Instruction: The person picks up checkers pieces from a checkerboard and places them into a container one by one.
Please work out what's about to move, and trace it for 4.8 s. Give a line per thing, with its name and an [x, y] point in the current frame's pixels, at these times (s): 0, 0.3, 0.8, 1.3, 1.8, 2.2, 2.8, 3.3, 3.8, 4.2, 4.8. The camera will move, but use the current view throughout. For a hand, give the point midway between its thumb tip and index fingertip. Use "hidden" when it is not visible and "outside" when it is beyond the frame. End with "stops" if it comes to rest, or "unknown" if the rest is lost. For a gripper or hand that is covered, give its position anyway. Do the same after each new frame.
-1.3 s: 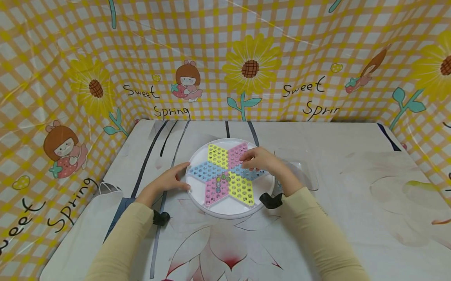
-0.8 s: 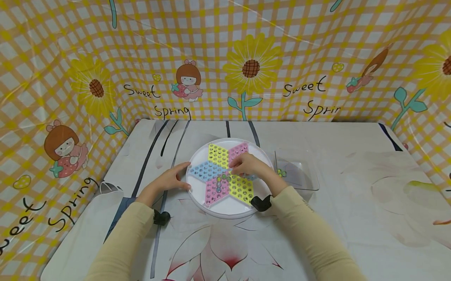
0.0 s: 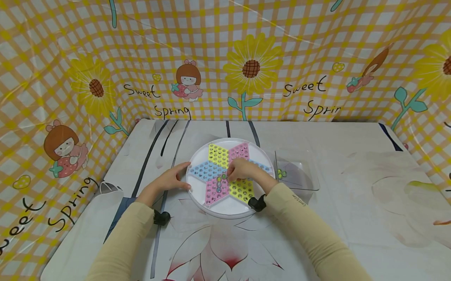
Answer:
green glass marble: [228, 177] [228, 177] [229, 177] [230, 175] [232, 172] [234, 169] [247, 159] [262, 152] [275, 151] [285, 151] [302, 154]
right hand: [240, 178] [240, 180] [241, 179] [243, 176] [245, 173] [247, 169] [259, 159] [274, 154] [286, 151] [295, 152] [310, 153]

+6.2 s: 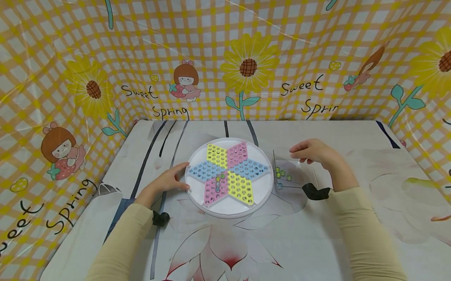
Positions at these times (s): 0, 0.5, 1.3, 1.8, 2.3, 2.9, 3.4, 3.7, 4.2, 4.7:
green glass marble: [222, 176] [222, 176] [222, 176] [222, 176] [222, 176] [222, 176] [223, 176] [225, 173] [230, 167] [238, 162]
right hand: [300, 154] [273, 158] [240, 171] [235, 176] [234, 177] [235, 178] [235, 176] [238, 175] [243, 169] [251, 164]

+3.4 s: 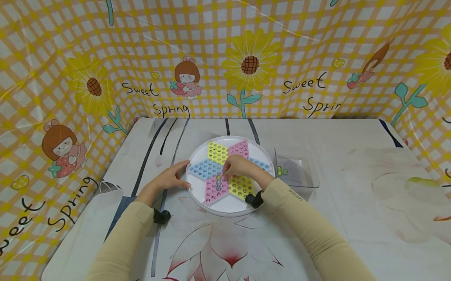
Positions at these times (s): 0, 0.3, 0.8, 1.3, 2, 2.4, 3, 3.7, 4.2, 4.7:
green glass marble: [224, 174] [226, 171] [231, 166] [239, 161] [259, 153] [272, 151] [289, 150] [308, 153] [310, 155] [291, 179]
right hand: [237, 175] [239, 173] [244, 168] [252, 163] [271, 155] [282, 152] [298, 151] [315, 154] stops

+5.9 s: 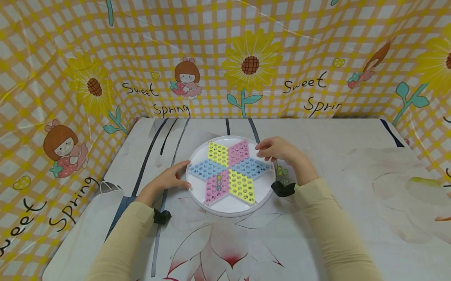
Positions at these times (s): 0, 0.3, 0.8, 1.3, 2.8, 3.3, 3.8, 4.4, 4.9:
yellow glass marble: [219, 177] [219, 177] [219, 177] [219, 177] [222, 177] [226, 174] [234, 167] [253, 158] [273, 156]
right hand: [268, 152] [253, 156] [238, 168] [231, 176] [235, 178] [238, 175] [246, 168] [264, 159] [284, 158]

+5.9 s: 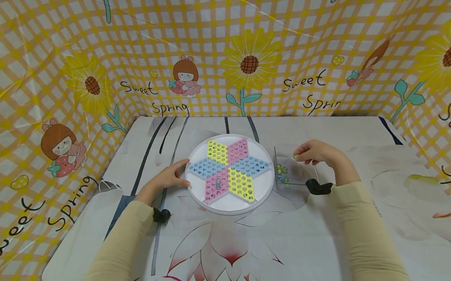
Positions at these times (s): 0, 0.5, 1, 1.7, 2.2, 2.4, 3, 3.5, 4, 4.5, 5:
yellow glass marble: [296, 157] [301, 158] [285, 177] hidden hidden hidden hidden hidden hidden hidden hidden
right hand: [304, 158] [310, 159] [312, 157] [297, 155] [271, 157] [261, 159] [240, 172] [231, 180] [231, 182] [234, 184] [237, 180]

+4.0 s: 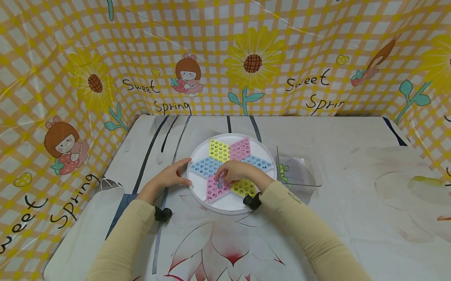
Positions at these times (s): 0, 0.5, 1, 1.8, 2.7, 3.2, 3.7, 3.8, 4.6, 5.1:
blue glass marble: [221, 180] [222, 179] [226, 177] [237, 170] [264, 156] [281, 154] [296, 154] [297, 154] [310, 156] [312, 157]
right hand: [232, 182] [236, 183] [239, 180] [249, 170] [276, 158] [292, 156] [304, 154] [307, 155] [318, 156] [321, 157]

